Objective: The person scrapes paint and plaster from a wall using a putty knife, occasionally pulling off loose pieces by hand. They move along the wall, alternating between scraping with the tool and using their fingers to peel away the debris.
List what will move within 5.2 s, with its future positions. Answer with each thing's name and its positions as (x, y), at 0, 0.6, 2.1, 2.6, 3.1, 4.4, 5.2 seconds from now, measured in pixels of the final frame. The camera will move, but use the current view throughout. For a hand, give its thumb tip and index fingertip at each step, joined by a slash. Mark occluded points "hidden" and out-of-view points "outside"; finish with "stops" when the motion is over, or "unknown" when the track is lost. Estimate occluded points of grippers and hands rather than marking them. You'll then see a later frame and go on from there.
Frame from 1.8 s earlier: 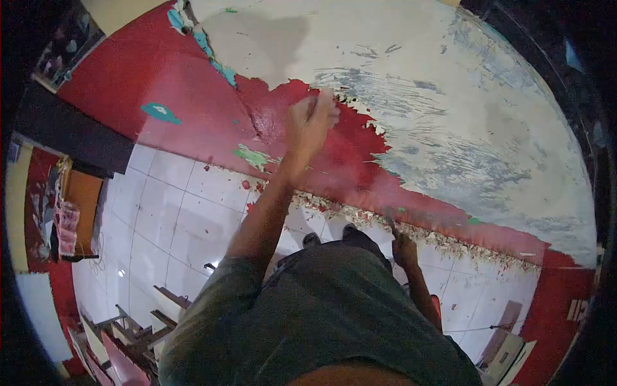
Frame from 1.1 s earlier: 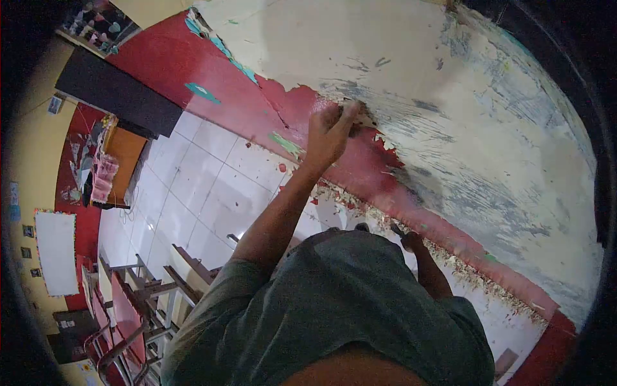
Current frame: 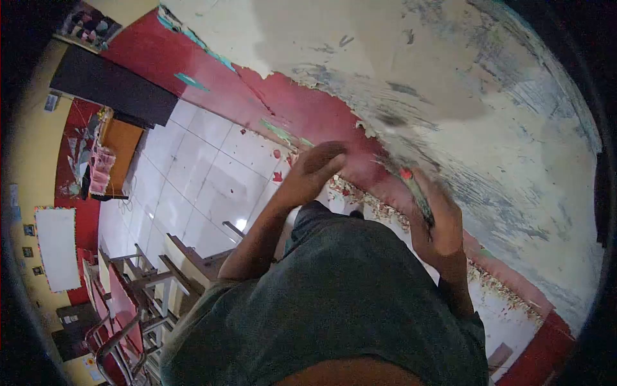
metal putty knife with dark handle: (407, 177) (371, 136) (338, 112) (366, 135) (320, 110) (274, 95) (226, 78)
left hand: (340, 158)/(341, 145) (357, 116)/(383, 127) (322, 98)/(351, 113) (338, 98)/(356, 124) (299, 87)/(325, 102) (259, 82)/(290, 89) (270, 83)/(274, 92)
right hand: (415, 203)/(415, 168) (393, 183)/(393, 141) (355, 152)/(350, 107) (372, 174)/(375, 130) (332, 149)/(328, 103) (281, 120)/(272, 88) (215, 112)/(226, 57)

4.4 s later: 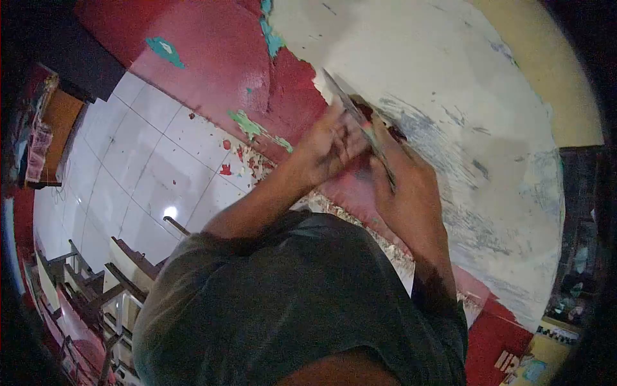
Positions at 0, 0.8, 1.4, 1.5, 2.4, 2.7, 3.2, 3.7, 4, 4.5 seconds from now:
metal putty knife with dark handle: (362, 121) (479, 167) (360, 74) (331, 57) (309, 69) (329, 81) (334, 81) (337, 82) (350, 101) (329, 73)
cream paint flake: hidden (334, 101) (335, 108) (336, 108) (325, 112) (324, 112) (318, 114) (318, 103) stops
left hand: (333, 92)/(359, 110) (335, 95)/(332, 105) (327, 104)/(320, 118) (329, 102)/(323, 117) (314, 103)/(309, 118) (314, 106)/(309, 120) (309, 113)/(299, 128) (250, 71)/(249, 69) (264, 71)/(262, 64) (248, 71)/(248, 65)
right hand: (384, 161)/(382, 121) (477, 208)/(510, 170) (351, 63)/(379, 74) (328, 50)/(351, 57) (315, 66)/(326, 67) (332, 68)/(349, 71) (365, 74)/(374, 78) (378, 79)/(385, 87) (391, 97)/(395, 107) (341, 82)/(341, 75)

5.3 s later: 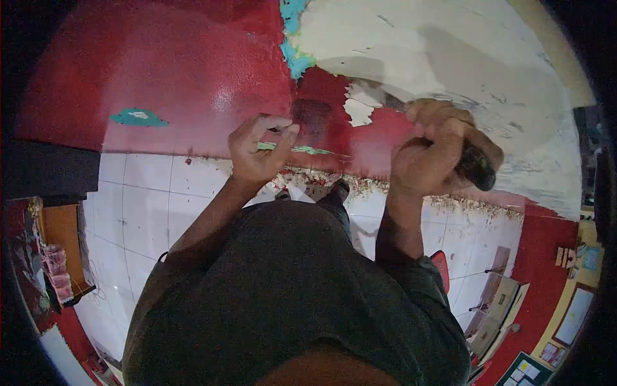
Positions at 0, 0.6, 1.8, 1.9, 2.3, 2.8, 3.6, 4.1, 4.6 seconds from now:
metal putty knife with dark handle: (419, 116) (425, 124) (350, 166) (372, 176) (419, 143) (403, 120) (407, 116) (388, 111) (385, 109)
left hand: (293, 129)/(287, 124) (304, 139)/(300, 132) (340, 151)/(360, 159) (357, 156)/(376, 162) (394, 120)/(416, 128) (372, 99)/(402, 108) (377, 98)/(407, 108) (358, 93)/(390, 101) (340, 87)/(376, 96)
right hand: (465, 139)/(475, 138) (420, 117)/(425, 122) (369, 203)/(370, 186) (385, 210)/(384, 191) (436, 174)/(432, 147) (426, 154)/(424, 127) (426, 150)/(425, 125) (413, 148)/(412, 124) (402, 138)/(399, 116)

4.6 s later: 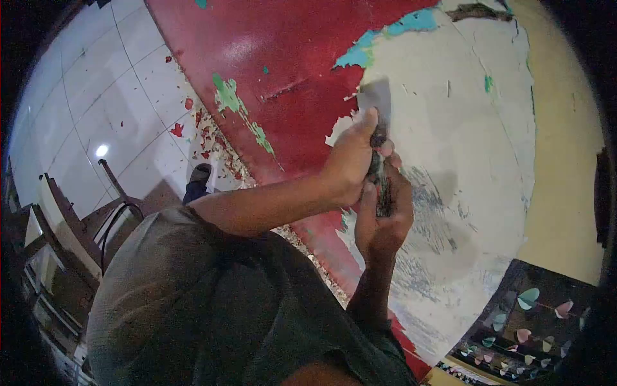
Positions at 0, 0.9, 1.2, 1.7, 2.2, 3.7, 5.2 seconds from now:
metal putty knife with dark handle: (380, 145) (379, 134) (370, 139) (344, 216) (361, 216) (375, 133) (356, 149)
left hand: (366, 100)/(382, 131) (365, 91)/(383, 119) (361, 102)/(376, 136) (351, 89)/(340, 92) (333, 129)/(327, 117) (366, 110)/(391, 128) (331, 95)/(317, 104)
right hand: (372, 176)/(384, 159) (374, 165)/(386, 148) (363, 179)/(378, 157) (333, 250)/(351, 234) (353, 250)/(365, 233) (380, 171)/(387, 139) (369, 192)/(373, 161)

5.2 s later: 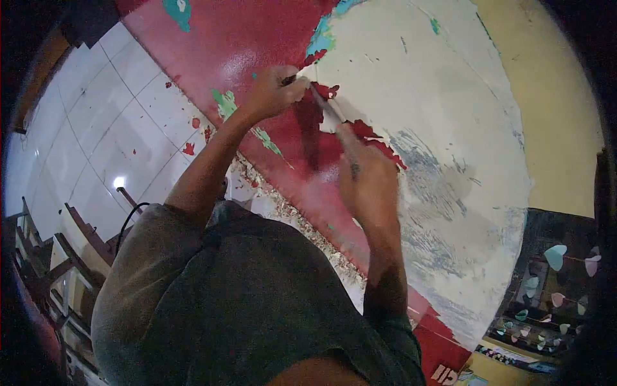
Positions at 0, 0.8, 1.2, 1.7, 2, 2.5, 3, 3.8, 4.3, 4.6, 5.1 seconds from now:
metal putty knife with dark handle: (336, 124) (367, 204) (373, 139) (362, 139) (353, 134) (373, 152) (343, 141) (348, 143) (343, 133) (350, 145) (352, 140)
cream paint flake: hidden (331, 114) (336, 111) (326, 112) (309, 115) hidden hidden hidden hidden hidden hidden
left hand: (308, 82)/(300, 94) (343, 123)/(326, 125) (334, 117)/(330, 129) (318, 118)/(315, 132) (298, 118)/(294, 134) (282, 151)/(271, 130) (334, 109)/(347, 124) (340, 110)/(351, 126) (336, 106)/(349, 119) (342, 110)/(355, 127) (342, 98)/(356, 118)
right hand: (358, 161)/(355, 131) (369, 235)/(380, 211) (379, 171)/(384, 139) (364, 168)/(365, 136) (359, 167)/(358, 137) (376, 183)/(384, 160) (337, 170)/(349, 150) (346, 168)/(354, 147) (343, 166)/(351, 143) (349, 171)/(359, 147) (348, 165)/(360, 139)

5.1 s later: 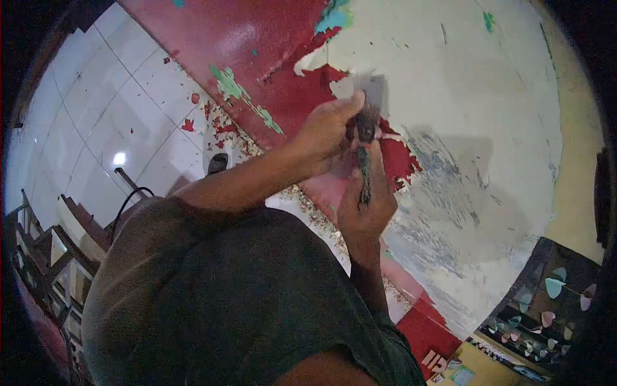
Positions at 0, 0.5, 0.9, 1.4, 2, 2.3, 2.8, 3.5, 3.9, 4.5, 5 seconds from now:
metal putty knife with dark handle: (366, 137) (361, 132) (362, 121) (365, 136) (353, 118) (350, 116) (352, 122) (374, 158) (336, 211) (342, 227) (354, 235)
left hand: (358, 87)/(372, 111) (352, 89)/(368, 110) (351, 81)/(368, 104) (353, 93)/(369, 112) (336, 82)/(357, 99) (335, 84)/(357, 96) (335, 92)/(354, 106) (318, 68)/(293, 65) (328, 70)/(310, 65) (318, 71)/(304, 65) (271, 81)/(262, 73)
right hand: (360, 166)/(376, 137) (360, 166)/(373, 138) (361, 152)/(370, 123) (360, 163)/(373, 134) (358, 154)/(365, 116) (359, 152)/(364, 116) (353, 156)/(360, 118) (380, 202)/(387, 172) (339, 237)/(341, 220) (342, 252)/(348, 231) (352, 256)/(362, 239)

